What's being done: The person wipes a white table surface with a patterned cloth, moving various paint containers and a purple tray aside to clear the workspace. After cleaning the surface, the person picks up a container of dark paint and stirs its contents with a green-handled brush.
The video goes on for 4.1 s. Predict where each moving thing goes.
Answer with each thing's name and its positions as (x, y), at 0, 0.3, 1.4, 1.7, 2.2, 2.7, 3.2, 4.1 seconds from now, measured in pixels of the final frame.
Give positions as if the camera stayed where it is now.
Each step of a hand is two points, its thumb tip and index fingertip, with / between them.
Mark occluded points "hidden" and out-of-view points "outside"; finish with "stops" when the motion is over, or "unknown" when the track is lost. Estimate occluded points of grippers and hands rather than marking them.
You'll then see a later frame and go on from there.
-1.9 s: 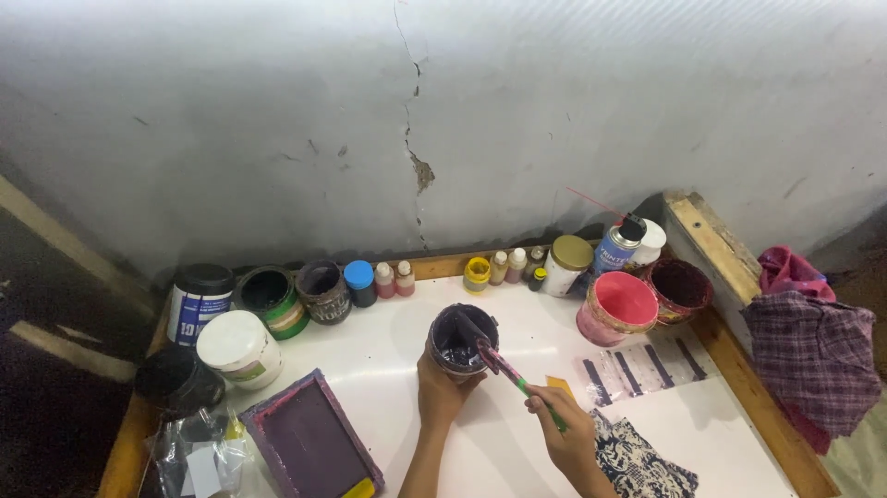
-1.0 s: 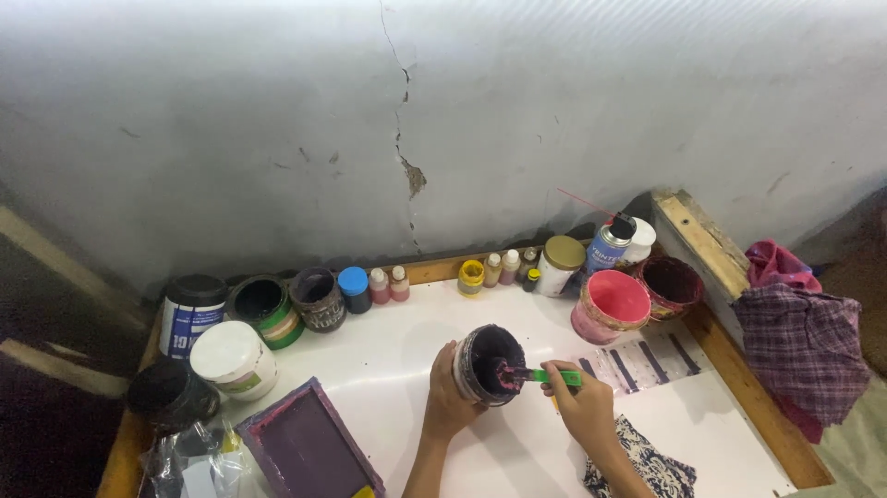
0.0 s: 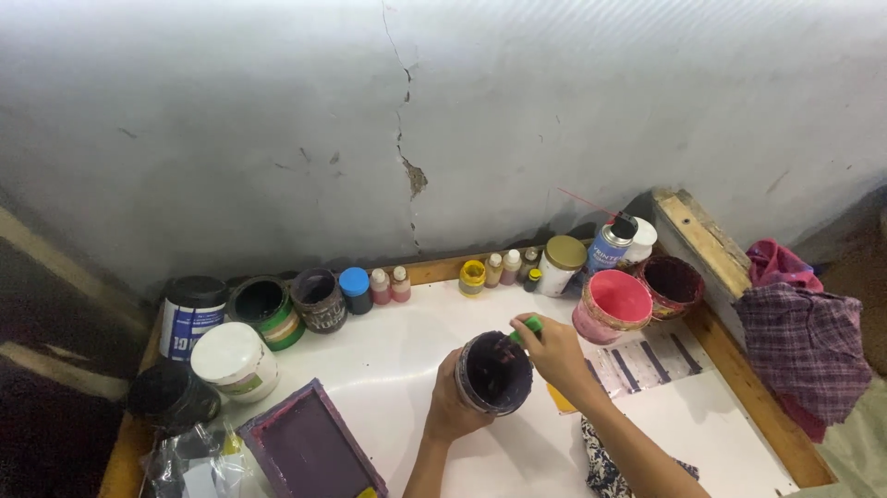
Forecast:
white tub of dark paint: (493, 373) (490, 375) (483, 365) (490, 372) (468, 366) (472, 373) (471, 372) (468, 367)
green-handled spatula brush: (514, 340) (488, 338) (497, 342) (495, 325) (487, 338) (475, 392) (482, 386) (497, 363)
left hand: (502, 406)/(459, 353) (500, 410)/(457, 351) (499, 401)/(456, 345) (501, 408)/(460, 349) (486, 392)/(429, 349) (489, 402)/(435, 357) (485, 396)/(436, 359) (478, 384)/(437, 362)
right hand: (514, 324)/(513, 325) (478, 333)/(477, 332) (501, 338)/(494, 339) (485, 316)/(485, 317) (485, 343)/(474, 336) (491, 410)/(479, 416) (513, 409)/(499, 409) (518, 390)/(506, 374)

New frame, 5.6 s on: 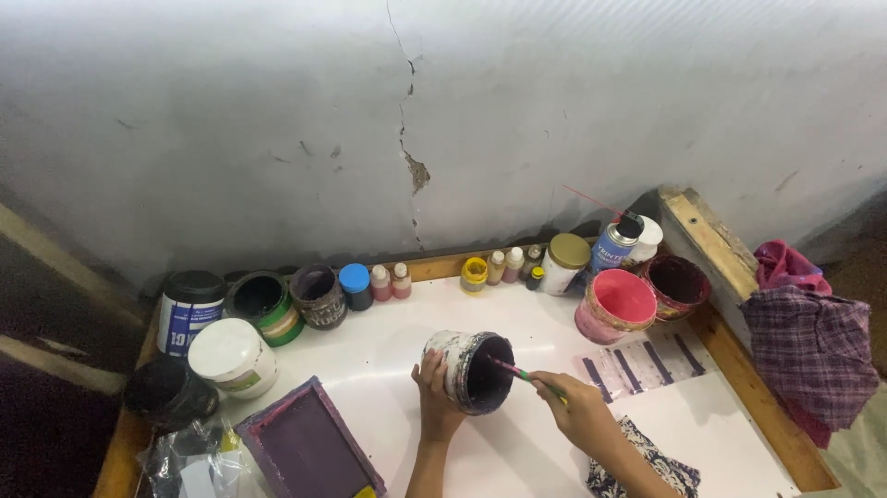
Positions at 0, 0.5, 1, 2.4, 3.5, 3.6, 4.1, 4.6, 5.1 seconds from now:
white tub of dark paint: (470, 371) (469, 371) (466, 370) (481, 375) (479, 379) (478, 379) (479, 374) (483, 375) (489, 378)
green-handled spatula brush: (520, 372) (519, 371) (520, 390) (519, 366) (495, 383) (499, 376) (502, 372) (507, 368) (517, 383)
left hand: (472, 385)/(445, 365) (474, 386)/(439, 366) (478, 388)/(443, 367) (487, 392)/(446, 361) (496, 404)/(448, 360) (493, 403)/(443, 360) (488, 394)/(444, 361) (486, 389)/(450, 360) (495, 396)/(458, 356)
right hand: (537, 389)/(531, 376) (538, 394)/(529, 379) (539, 396)/(532, 389) (526, 361)/(526, 360) (525, 404)/(503, 404) (524, 397)/(504, 396) (523, 396)/(510, 388) (523, 394)/(514, 382) (526, 382)/(518, 382)

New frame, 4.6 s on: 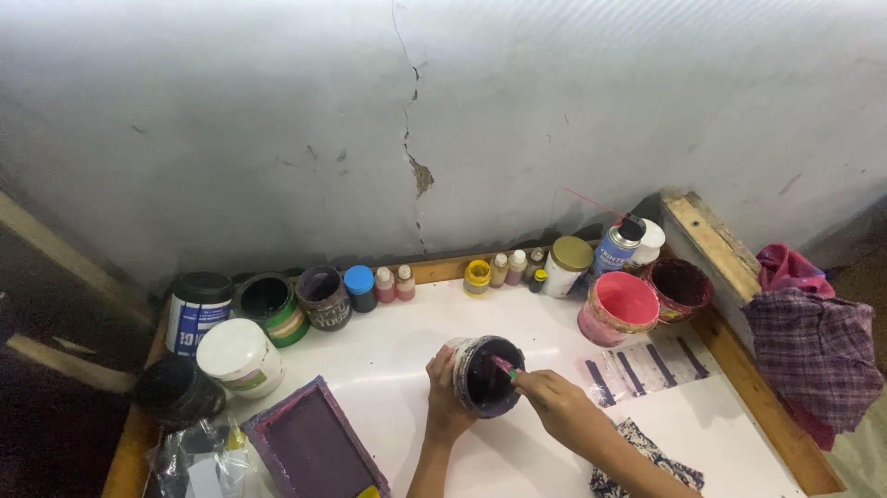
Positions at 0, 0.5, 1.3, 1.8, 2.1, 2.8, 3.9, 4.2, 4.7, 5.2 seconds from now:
white tub of dark paint: (485, 376) (491, 379) (481, 369) (477, 366) (472, 361) (451, 354) stops
green-handled spatula brush: (509, 369) (519, 384) (513, 394) (500, 385) (502, 383) (511, 361) (514, 357) (508, 367) stops
left hand: (489, 391)/(452, 361) (497, 398)/(460, 358) (484, 374)/(456, 354) (479, 372)/(447, 354) (493, 378)/(438, 351) (477, 379)/(421, 346) stops
right hand: (525, 395)/(516, 383) (527, 383)/(520, 383) (540, 394)/(531, 393) (533, 397)/(525, 397) (544, 398)/(533, 398) (561, 384)/(547, 377) (556, 386)/(545, 374) (543, 390)/(534, 378) stops

